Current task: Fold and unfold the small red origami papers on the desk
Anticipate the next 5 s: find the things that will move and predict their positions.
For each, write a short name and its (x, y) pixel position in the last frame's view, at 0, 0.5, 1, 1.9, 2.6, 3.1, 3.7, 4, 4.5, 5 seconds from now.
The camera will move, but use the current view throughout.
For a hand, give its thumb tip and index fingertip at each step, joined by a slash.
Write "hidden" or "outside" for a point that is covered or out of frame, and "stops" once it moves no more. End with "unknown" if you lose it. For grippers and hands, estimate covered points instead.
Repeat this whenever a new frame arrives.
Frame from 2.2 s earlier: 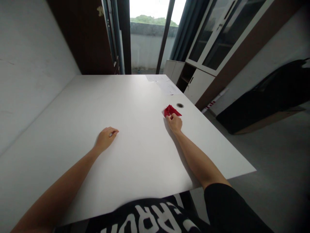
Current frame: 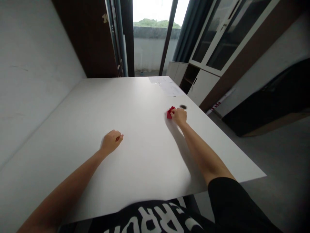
red origami paper: (170, 114) (163, 114) (156, 114) (138, 120) (139, 124) (141, 123) (138, 123) (137, 121) (139, 127) (138, 121)
left hand: (123, 135)/(118, 141) (128, 134)/(125, 139) (145, 123)/(145, 120) (139, 117)/(139, 115) (135, 115)/(139, 118) (142, 120)/(140, 116) (133, 116)/(140, 121) (133, 116)/(140, 120) (138, 121)/(141, 126) (133, 115)/(138, 121)
right hand: (173, 113)/(173, 113) (164, 114)/(164, 115) (157, 114)/(156, 115) (142, 126)/(143, 127) (142, 118)/(143, 117) (143, 119)/(145, 121) (146, 117)/(147, 119) (147, 116)/(148, 119) (149, 111)/(150, 113) (151, 108)/(148, 110)

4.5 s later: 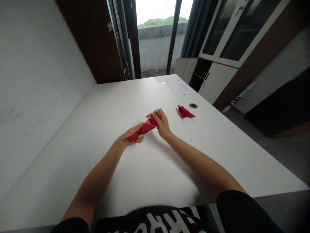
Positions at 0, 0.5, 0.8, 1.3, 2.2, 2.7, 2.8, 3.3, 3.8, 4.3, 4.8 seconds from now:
red origami paper: (143, 130) (143, 124) (140, 122) (144, 125) (149, 138) (149, 137) (148, 136) (135, 127) (133, 127) (139, 124) (146, 122)
left hand: (142, 124)/(146, 128) (137, 118)/(143, 123) (135, 117)/(140, 120) (146, 126)/(144, 121) (144, 129)/(144, 128) (146, 129)/(145, 130) (145, 128)/(144, 129) (129, 117)/(128, 121) (125, 119)/(125, 123) (133, 121)/(133, 123) (147, 125)/(143, 119)
right hand: (153, 113)/(154, 115) (155, 110)/(153, 112) (146, 125)/(144, 118) (149, 123)/(147, 123) (144, 133)/(147, 132) (142, 133)/(146, 135) (142, 132)/(146, 134) (141, 131)/(142, 127) (142, 132)/(140, 126) (139, 130)/(143, 128) (144, 123)/(144, 123)

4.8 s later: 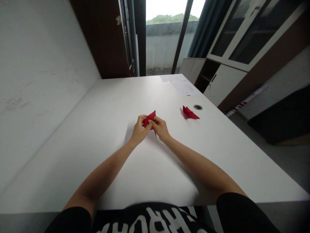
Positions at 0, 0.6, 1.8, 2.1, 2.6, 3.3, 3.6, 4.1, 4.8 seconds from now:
red origami paper: (150, 120) (149, 116) (154, 120) (152, 121) (155, 118) (155, 121) (154, 124) (152, 126) (150, 127)
left hand: (151, 123)/(147, 117) (141, 122)/(145, 115) (144, 122)/(150, 118) (141, 122)/(145, 114) (140, 121)/(144, 111) (147, 124)/(151, 117) (146, 123)/(155, 120) (141, 121)/(146, 115) (144, 124)/(144, 120)
right hand: (148, 121)/(147, 121) (150, 122)/(148, 122) (155, 115)/(155, 115) (153, 116)/(154, 118) (160, 110)/(161, 114) (157, 113)/(156, 115) (157, 121)/(154, 121) (156, 128)/(152, 133) (148, 126)/(149, 121)

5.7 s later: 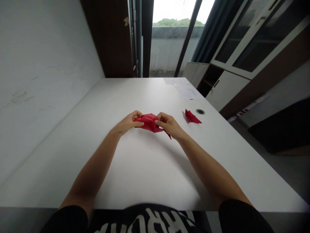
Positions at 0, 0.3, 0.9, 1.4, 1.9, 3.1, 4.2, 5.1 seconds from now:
red origami paper: (150, 123) (145, 121) (152, 110) (152, 116) (154, 121) (159, 123) (157, 123) (152, 120)
left hand: (144, 124)/(141, 118) (139, 114)/(138, 104) (145, 113)/(144, 117) (141, 111)/(142, 112) (146, 115)/(147, 112) (149, 115)/(155, 118) (154, 119)/(155, 119) (146, 122)/(145, 118)
right hand: (155, 121)/(158, 122) (154, 123)/(157, 124) (160, 114)/(162, 116) (163, 112)/(166, 114) (161, 115)/(166, 117) unknown

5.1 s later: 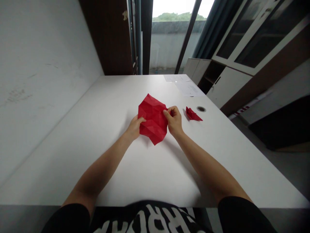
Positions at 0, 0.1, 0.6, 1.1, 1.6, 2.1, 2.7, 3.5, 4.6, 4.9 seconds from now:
red origami paper: (153, 118) (152, 119) (143, 127) (98, 121) (97, 115) (94, 120) stops
red origami paper: (191, 114) (191, 114) (191, 114) (191, 111) (176, 113) (144, 113) (140, 120) (145, 116) (140, 116) (140, 115)
left hand: (147, 120)/(146, 116) (145, 118)/(144, 113) (131, 124)/(132, 121) (90, 124)/(85, 122) (101, 125)/(102, 122) (139, 118)/(140, 116) (140, 116)/(142, 113) (143, 120)/(144, 116) (139, 114)/(141, 117) (137, 112)/(140, 117)
right hand: (164, 110)/(168, 113) (164, 110)/(168, 112) (157, 116)/(157, 117) (189, 112)/(191, 112) (177, 110)/(178, 112) (150, 116)/(149, 117) (148, 119)/(146, 118) (152, 113)/(153, 115) (144, 121)/(143, 122) (148, 118)/(147, 120)

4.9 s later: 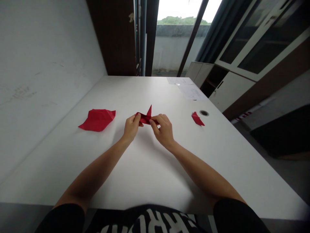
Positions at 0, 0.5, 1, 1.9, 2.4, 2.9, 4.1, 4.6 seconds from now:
red origami paper: (146, 117) (148, 120) (152, 123) (145, 118) (147, 119) (147, 119) (158, 120) (156, 120)
left hand: (140, 113)/(144, 119) (144, 115)/(147, 115) (149, 124)/(150, 113) (140, 116)/(142, 109) (140, 113)/(139, 111) (140, 112)/(139, 112) (145, 126)/(150, 115) (144, 121)/(148, 114)
right hand: (151, 120)/(151, 122) (154, 117)/(153, 120) (157, 113)/(157, 118) (153, 121)/(152, 116) (160, 114)/(158, 115) (162, 113)/(160, 115) (169, 107)/(169, 111) (163, 110)/(166, 114)

